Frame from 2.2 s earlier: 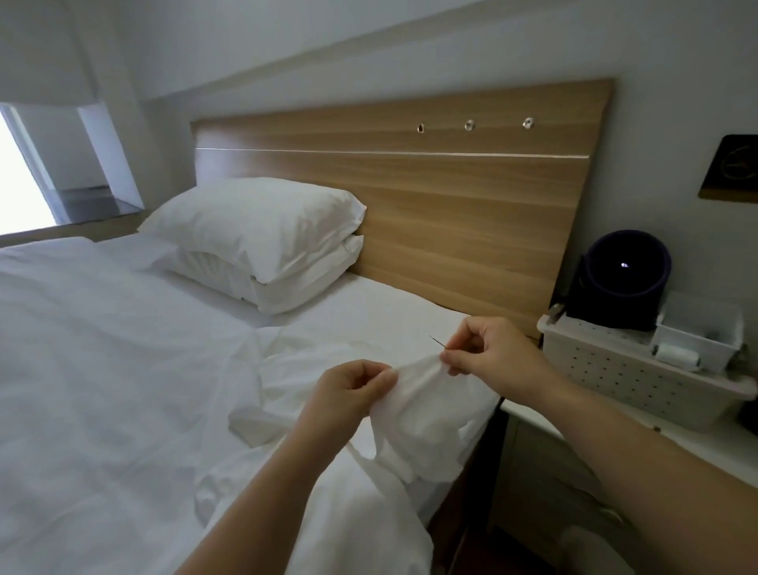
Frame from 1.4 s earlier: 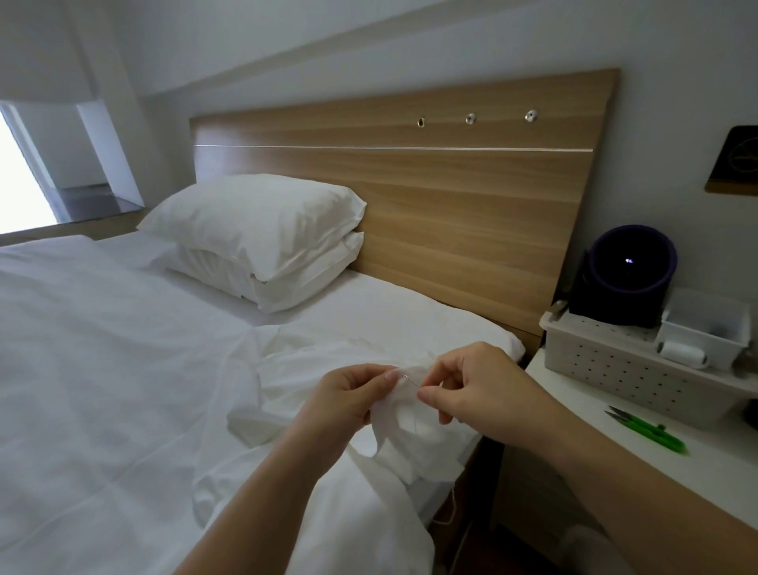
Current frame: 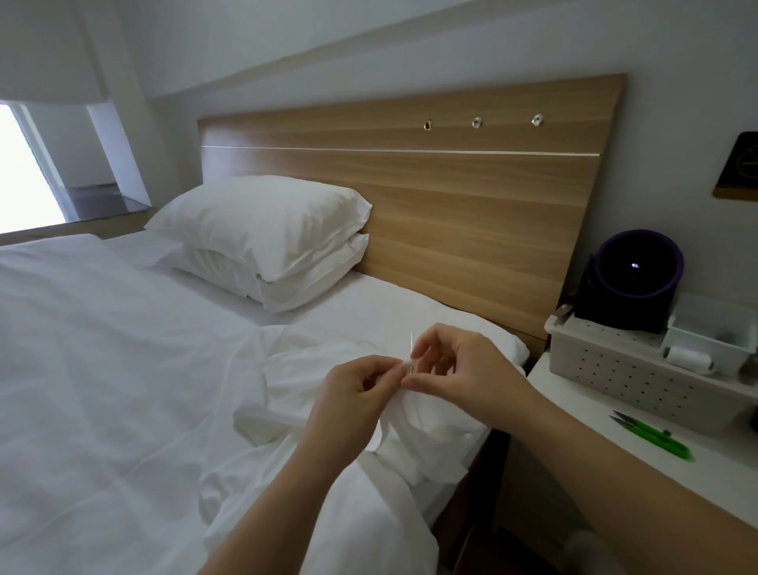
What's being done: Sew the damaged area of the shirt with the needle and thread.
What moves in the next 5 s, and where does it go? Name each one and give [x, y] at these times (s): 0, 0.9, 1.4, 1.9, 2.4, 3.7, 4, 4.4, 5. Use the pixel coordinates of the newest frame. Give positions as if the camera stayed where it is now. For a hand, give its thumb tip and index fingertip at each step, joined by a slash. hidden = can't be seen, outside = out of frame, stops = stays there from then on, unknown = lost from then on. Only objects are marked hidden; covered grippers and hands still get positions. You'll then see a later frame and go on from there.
white shirt: [388, 448] [402, 435] [410, 438] [403, 429] [403, 420] [392, 438] stops
sewing needle with white thread: [412, 347] [446, 305] [511, 208] [502, 231] [478, 249] [442, 290] [490, 195] [405, 370] [406, 384]
left hand: [406, 365]/[419, 368] [411, 342]/[423, 349] [408, 353]/[418, 363] [397, 343]/[406, 352] [406, 340]/[417, 349] [403, 377]/[413, 392] [400, 379]/[411, 391] [403, 388]/[404, 397] [398, 394]/[395, 400]
right hand: [398, 379]/[406, 363] [448, 294]/[453, 326] [512, 236]/[481, 238] [513, 226]/[491, 246] [486, 244]/[471, 256] [440, 287]/[443, 290] [493, 198]/[489, 202] [417, 362]/[406, 367] [417, 375]/[407, 382]

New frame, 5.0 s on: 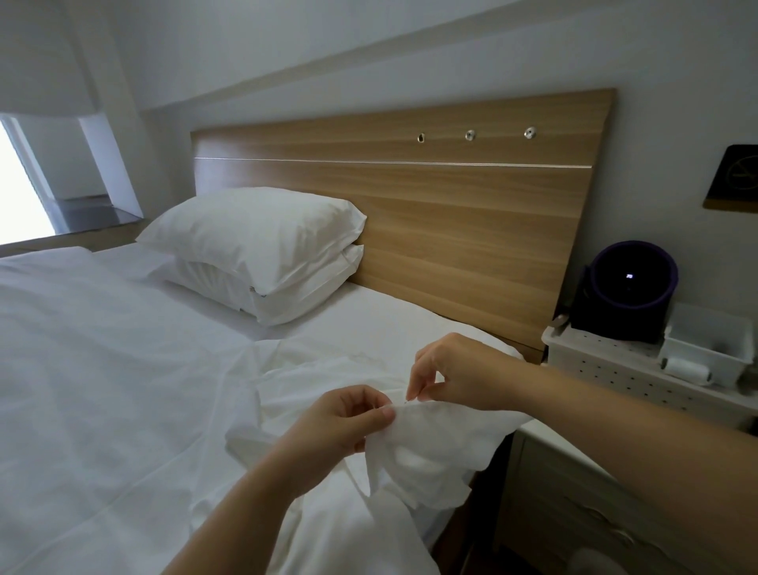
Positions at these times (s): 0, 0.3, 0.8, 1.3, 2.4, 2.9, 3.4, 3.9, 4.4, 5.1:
white shirt: [388, 462] [386, 463] [383, 465] [387, 463] [402, 458] [383, 486] [384, 491] [381, 499] [382, 497] [380, 490]
sewing needle with white thread: [405, 402] [403, 404] [394, 404] hidden [546, 85] [410, 387] [430, 364] [397, 426] [397, 414] [396, 400]
left hand: [397, 415]/[394, 420] [392, 415]/[394, 420] [393, 411]/[398, 418] [391, 396]/[400, 405] [367, 392]/[380, 410] [386, 402]/[392, 411] [387, 413]/[397, 418] [386, 413]/[398, 419] [391, 411]/[397, 405] [390, 404]/[399, 400]
right hand: [416, 393]/[406, 400] [411, 394]/[401, 401] [401, 397]/[392, 403] [390, 400]/[383, 391] [551, 110]/[546, 138] [410, 404]/[416, 405] [428, 380]/[429, 385] [397, 430]/[402, 441] [395, 420]/[396, 415] [388, 415]/[396, 404]

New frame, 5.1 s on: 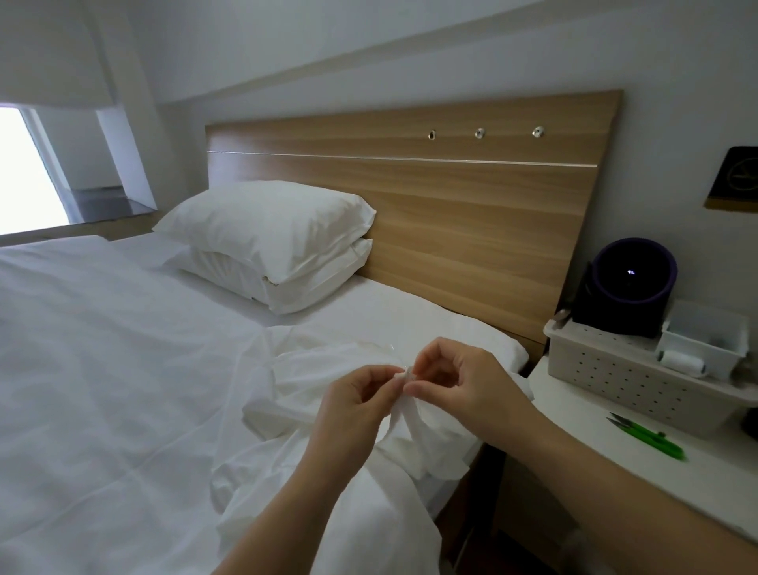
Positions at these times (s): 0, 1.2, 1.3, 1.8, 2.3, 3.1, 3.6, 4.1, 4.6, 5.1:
white shirt: [391, 451] [397, 440] [397, 439] [394, 439] [394, 448] [391, 442] [389, 439] [394, 435] [399, 433] [400, 417]
sewing needle with white thread: [407, 371] [504, 294] [525, 276] [521, 252] [412, 371] [407, 371] [397, 370] [403, 348] [470, 149] outside
left hand: [400, 377]/[409, 374] [386, 365]/[395, 373] [385, 365]/[393, 373] [390, 367]/[400, 378] [399, 385]/[402, 387] [395, 384]/[400, 386] [392, 376]/[399, 378] [391, 365]/[400, 373] [383, 371]/[393, 377] [370, 372]/[371, 383]
right hand: [400, 384]/[407, 375] [542, 298]/[535, 297] [561, 267]/[541, 271] [539, 247]/[542, 259] [421, 361]/[413, 363] [412, 360]/[405, 364] [402, 364]/[389, 357] [404, 343]/[412, 344] [462, 174]/[463, 182] outside

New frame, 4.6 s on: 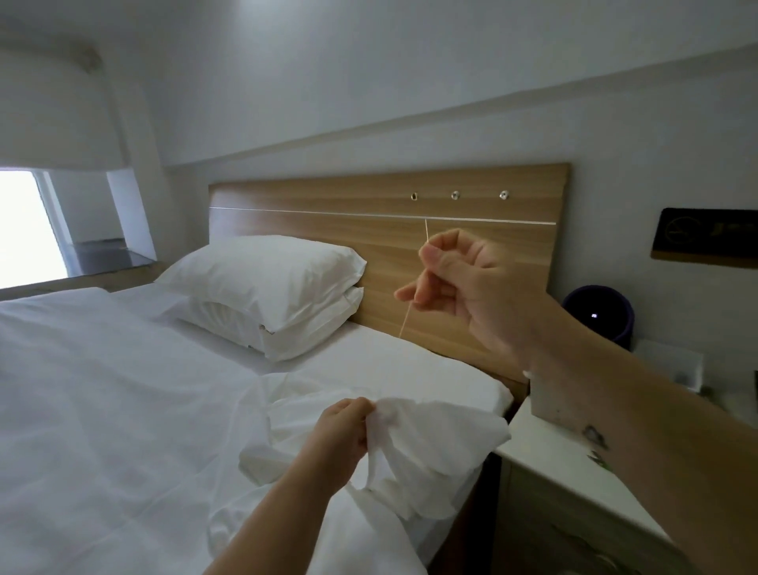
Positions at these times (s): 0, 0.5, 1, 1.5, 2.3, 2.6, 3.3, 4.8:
white shirt: [385, 468] [385, 453] [374, 464] [378, 469] [382, 467] [380, 461] [380, 461] [367, 464]
sewing needle with white thread: [426, 231] [482, 48] [406, 335] [400, 382] [409, 340] [396, 292] [378, 347] [433, 363]
left hand: [370, 411]/[379, 416] [359, 413]/[359, 422] [367, 398]/[372, 406] [379, 410]/[379, 418] [379, 394]/[385, 394] [398, 358]/[409, 335] [361, 316]/[372, 331] [313, 355]/[319, 360]
right hand: [422, 248]/[423, 255] [463, 83]/[457, 84] [403, 343]/[405, 348] [399, 399]/[405, 398] [411, 346]/[412, 350] [399, 307]/[397, 311] [393, 346]/[383, 351] [430, 362]/[429, 371]

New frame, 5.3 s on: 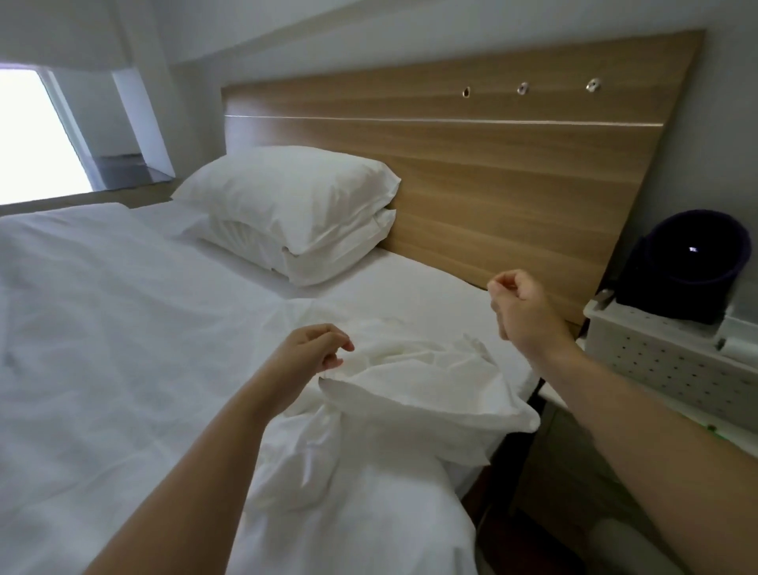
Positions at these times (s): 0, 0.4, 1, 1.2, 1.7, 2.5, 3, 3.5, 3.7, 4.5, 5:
white shirt: [385, 421] [385, 421] [385, 421] [385, 421] [370, 458] [373, 461] [380, 438] [394, 432] [397, 429] stops
sewing needle with white thread: [489, 286] [358, 417] [438, 272] [412, 297] [447, 353] [385, 383] [406, 365] [426, 336] [431, 349] [420, 365] [410, 368]
left hand: [346, 339]/[353, 354] [324, 328]/[332, 345] [311, 385]/[324, 411] [315, 433]/[325, 421] [341, 426]/[344, 429] [384, 389]/[382, 397] [399, 382]/[404, 373] [401, 370]/[408, 375] [403, 371]/[410, 376] [415, 373]/[416, 383] [404, 364]/[411, 377]
right hand: [492, 280]/[485, 287] [365, 407]/[365, 414] [444, 269]/[442, 277] [425, 298]/[425, 309] [454, 347]/[456, 359] [381, 387]/[397, 392] [400, 379]/[417, 379] [443, 344]/[438, 345] [443, 347]/[436, 348] [424, 346]/[421, 355] [416, 352]/[405, 351]

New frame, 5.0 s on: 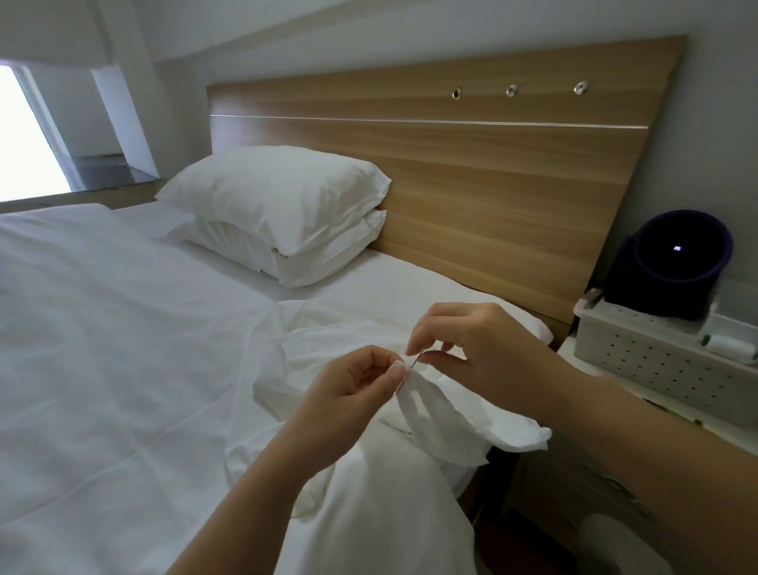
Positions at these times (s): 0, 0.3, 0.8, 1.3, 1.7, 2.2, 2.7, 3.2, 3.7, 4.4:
sewing needle with white thread: [410, 370] [403, 373] [404, 370] [407, 347] [417, 343] [396, 343] [382, 320] [385, 321] [416, 343] [383, 317]
left hand: [404, 366]/[411, 379] [405, 363]/[412, 371] [403, 350]/[405, 359] [402, 341]/[400, 353] [411, 350]/[411, 359] [398, 348]/[393, 357] [387, 336]/[380, 347] [386, 324]/[390, 330] [399, 339]/[398, 354] [369, 318]/[382, 322]
right hand: [415, 354]/[404, 352] [414, 365]/[403, 354] [395, 367]/[403, 374] [402, 385]/[402, 393] [416, 312]/[416, 321] [438, 355]/[441, 362] [434, 364]/[435, 369] [443, 355]/[443, 364] [411, 280]/[410, 287] [403, 357]/[409, 375]

